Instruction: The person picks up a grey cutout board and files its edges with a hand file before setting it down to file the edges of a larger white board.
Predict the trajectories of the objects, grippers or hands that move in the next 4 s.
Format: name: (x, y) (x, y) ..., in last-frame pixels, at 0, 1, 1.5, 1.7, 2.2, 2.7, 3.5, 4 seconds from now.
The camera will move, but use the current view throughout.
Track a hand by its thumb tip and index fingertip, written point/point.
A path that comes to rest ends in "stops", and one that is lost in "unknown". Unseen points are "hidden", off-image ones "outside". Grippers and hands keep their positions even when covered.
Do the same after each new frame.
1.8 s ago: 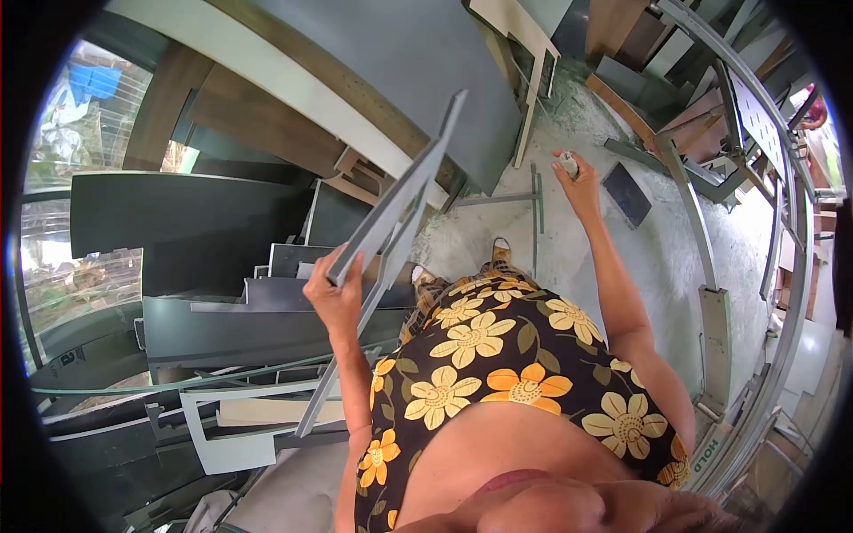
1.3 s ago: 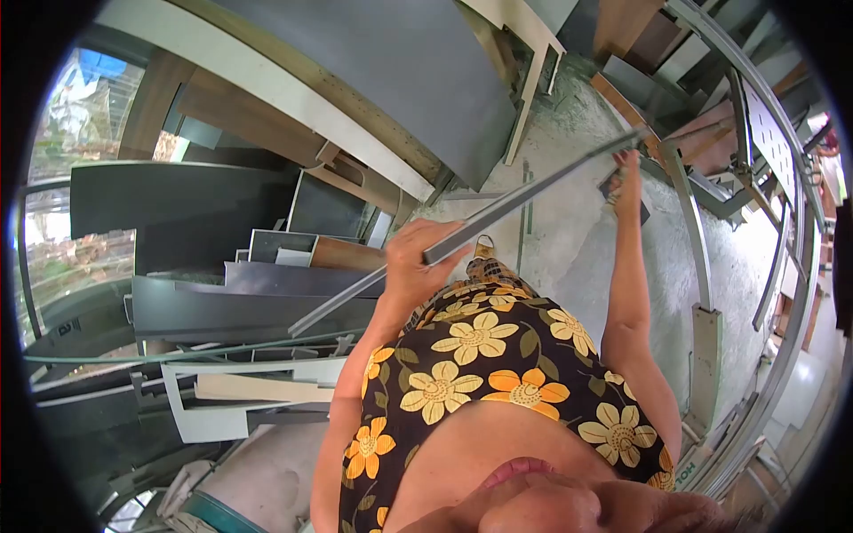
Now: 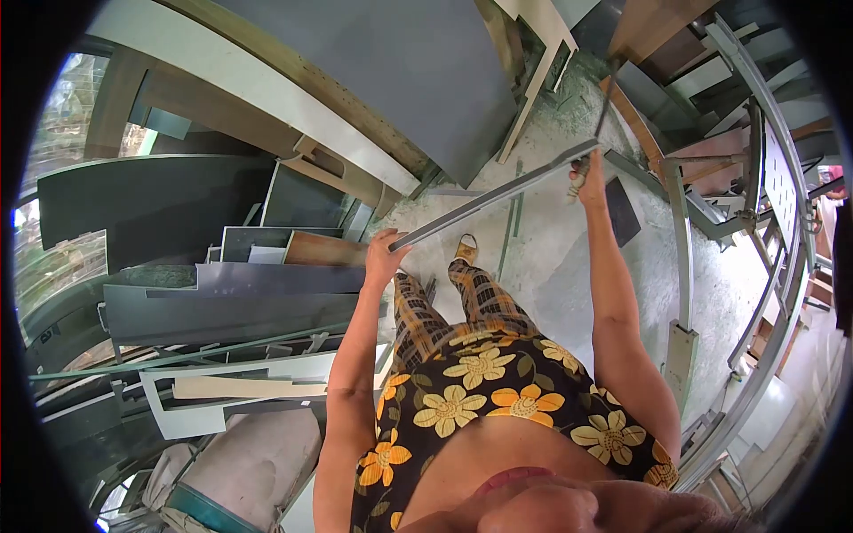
grey cutout board: (490, 199) (441, 167) (449, 146) (451, 146) (464, 145) stops
metal hand file: (598, 127) (482, 73) (510, 150) (534, 205) (542, 263) (573, 308) (592, 314) (640, 264)
left hand: (408, 248)/(404, 234) (386, 225)/(378, 221) (380, 202)/(375, 196) (382, 203)/(367, 193) (371, 279)/(373, 279) (348, 273)/(344, 272) (411, 262)/(412, 247) (489, 79)/(479, 77)
right hand: (593, 147)/(582, 149) (480, 86)/(476, 92) (511, 166)/(505, 170) (531, 216)/(527, 224) (530, 278)/(538, 279) (558, 323)/(562, 326) (581, 330)/(581, 336) (632, 278)/(631, 282)

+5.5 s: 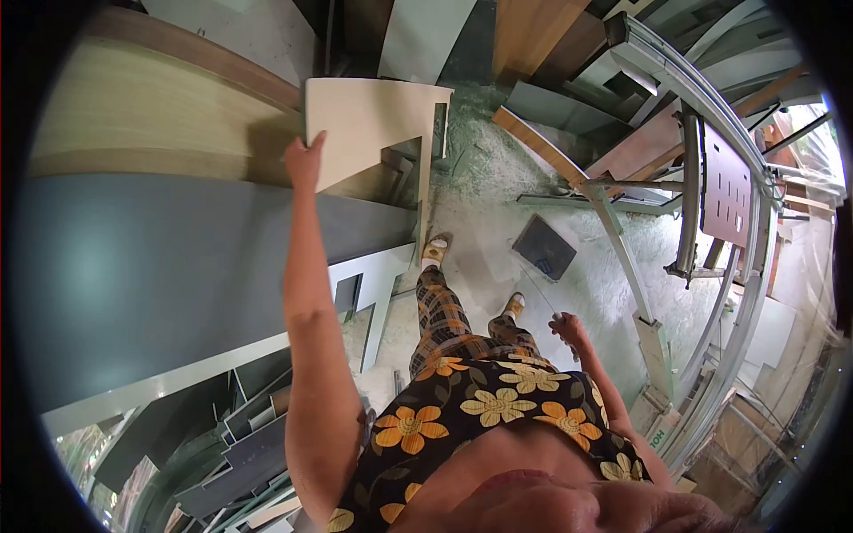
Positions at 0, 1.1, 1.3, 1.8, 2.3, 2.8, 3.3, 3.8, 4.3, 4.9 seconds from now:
metal hand file: (549, 306) (580, 253) (569, 309) (526, 309) (495, 374) (495, 373) (557, 229) (561, 201) (545, 227) (582, 177)
large cream-white cutout board: (373, 120) (472, 247) (478, 282) (449, 338) (442, 369) (447, 356) (427, 339) (427, 326) (430, 324) (439, 339)
left hand: (324, 133)/(308, 147) (483, 347)/(466, 342) (483, 381)/(468, 375) (435, 439)/(424, 434) (424, 461)/(408, 461) (408, 470)/(399, 463) (377, 476)/(368, 466) (372, 475)/(366, 467) (375, 476)/(370, 467) (379, 473)/(378, 467)
right hand: (551, 323)/(555, 325) (598, 281)/(594, 271) (596, 324)/(598, 309) (554, 323)/(547, 310) (523, 378)/(516, 370) (526, 375)/(517, 366) (568, 247)/(563, 232) (570, 220)/(563, 205) (568, 244)/(561, 229) (562, 194)/(570, 181)

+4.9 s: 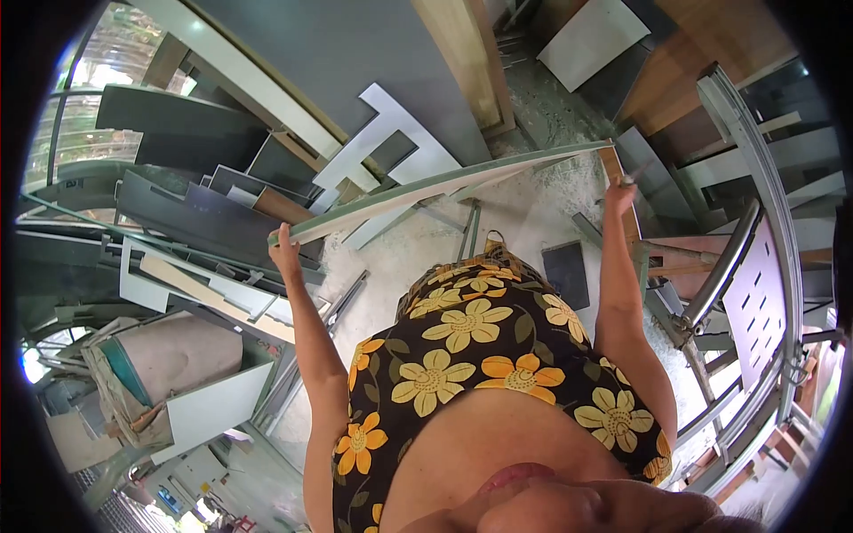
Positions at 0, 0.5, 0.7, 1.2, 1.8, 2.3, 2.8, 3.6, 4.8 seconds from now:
metal hand file: (634, 175) (385, 200) (441, 164) (668, 370) (533, 523) (518, 522) (545, 282) (538, 181) (466, 138)
large cream-white cutout board: (433, 189) (418, 180) (410, 177) (402, 172) (390, 179) (381, 181) (395, 183) (438, 224) (419, 205)
left hand: (281, 224)/(285, 226) (293, 209)/(298, 218) (296, 207)/(299, 215) (292, 207)/(294, 213) (286, 214)/(289, 220) (281, 223)/(286, 229) (283, 237)/(289, 239) (289, 285)/(292, 288) (350, 282)/(353, 281)
right hand: (611, 175)/(623, 174) (432, 226)/(427, 202) (468, 203)/(468, 181) (741, 436)/(730, 463) outside outside outside (563, 171)/(551, 167) (440, 150)/(430, 149)

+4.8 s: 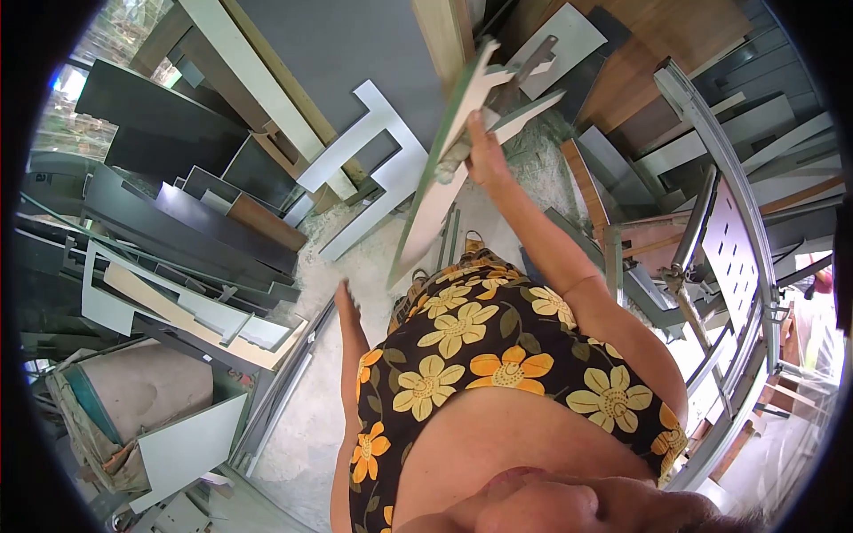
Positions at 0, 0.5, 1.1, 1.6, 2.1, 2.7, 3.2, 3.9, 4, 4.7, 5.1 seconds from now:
metal hand file: (496, 104) (490, 104) (472, 116) (419, 169) (433, 164) (466, 148) (456, 153) (456, 155) (458, 156) (466, 166) (436, 139)
large cream-white cutout board: (449, 167) (472, 149) (482, 138) (458, 151) (467, 155) (468, 159) (469, 157) (470, 157) (471, 156) (466, 156) (471, 150)
left hand: (345, 279)/(344, 281) (457, 105)/(446, 102) (457, 122)/(452, 121) (417, 181)/(414, 171) (425, 180)/(417, 173) (427, 179)/(417, 173) (427, 178)/(418, 173) (428, 177)/(423, 167) (431, 174)/(425, 164) stops
right hand: (474, 113)/(460, 115) (457, 138)/(452, 150) (455, 146)/(454, 153) (445, 177)/(445, 169) (460, 192)/(456, 200) (483, 166)/(482, 173) (485, 173)/(480, 182) (485, 177)/(487, 183) (485, 180)/(486, 185) (489, 187)/(491, 187) (461, 166)/(464, 169)

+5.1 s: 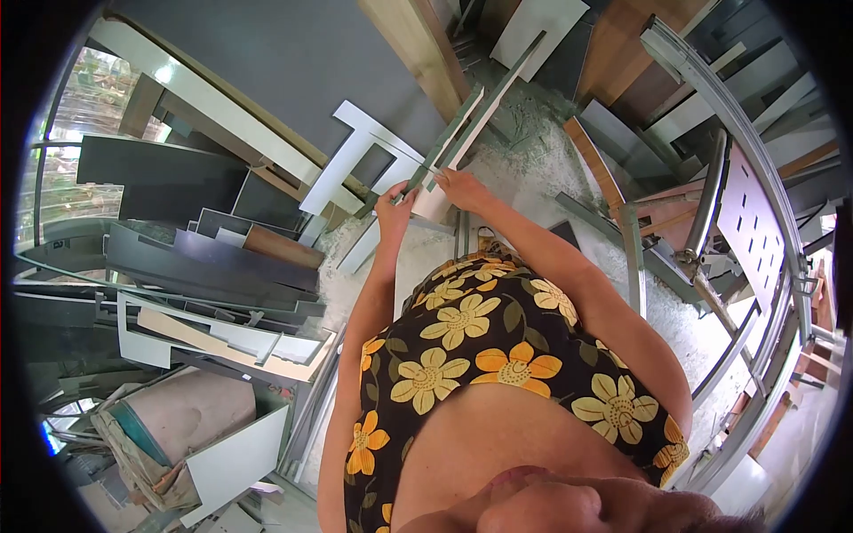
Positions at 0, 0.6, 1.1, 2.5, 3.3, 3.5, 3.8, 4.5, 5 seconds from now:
metal hand file: (411, 156) (463, 161) (447, 156) (496, 130) (497, 132) (468, 112) (484, 129) (505, 104) (513, 117)
right hand: (439, 179)/(446, 180) (485, 175)/(490, 177) (472, 173)/(477, 169) (506, 150)/(514, 145) (506, 158)/(513, 152) (482, 135)/(488, 136) (488, 154)/(496, 146) (516, 117)/(523, 113) (520, 131)/(526, 126)

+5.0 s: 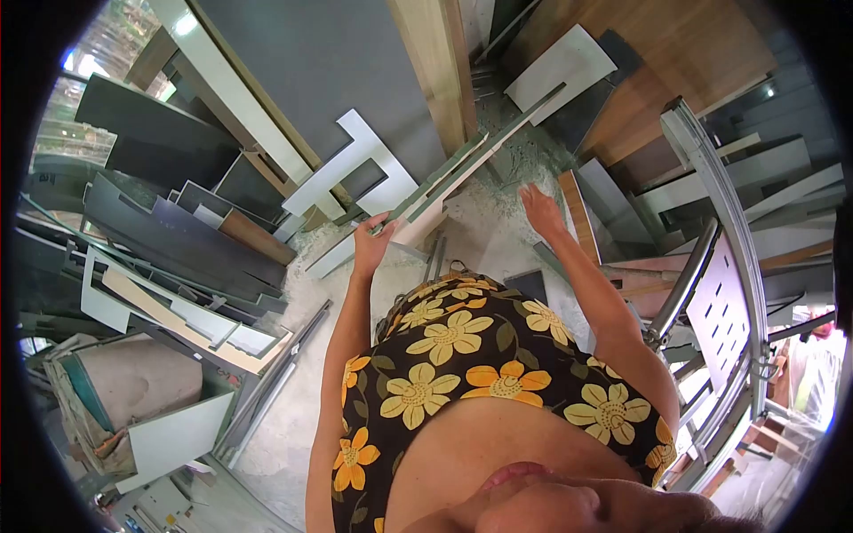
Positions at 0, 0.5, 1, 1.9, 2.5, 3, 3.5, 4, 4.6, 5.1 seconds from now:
metal hand file: (517, 172) (506, 160) (536, 185) (406, 227) (380, 212) (393, 225) (371, 208) (407, 237) (399, 229) (402, 232)
large cream-white cutout board: (436, 195) (435, 195) (437, 195) (425, 202) (432, 205) stops
left hand: (395, 222)/(390, 215) (396, 222)/(391, 214) (399, 221)/(392, 214) (375, 222)/(369, 214) (385, 225)/(378, 219) stops
right hand: (522, 188)/(527, 183) (504, 175)/(507, 163) (535, 201)/(541, 196) (447, 260)/(437, 236) (418, 250)/(411, 229) (433, 259)/(422, 241) (410, 244)/(403, 226) (447, 275)/(439, 251) (435, 264)/(427, 245) (436, 265)/(428, 246)

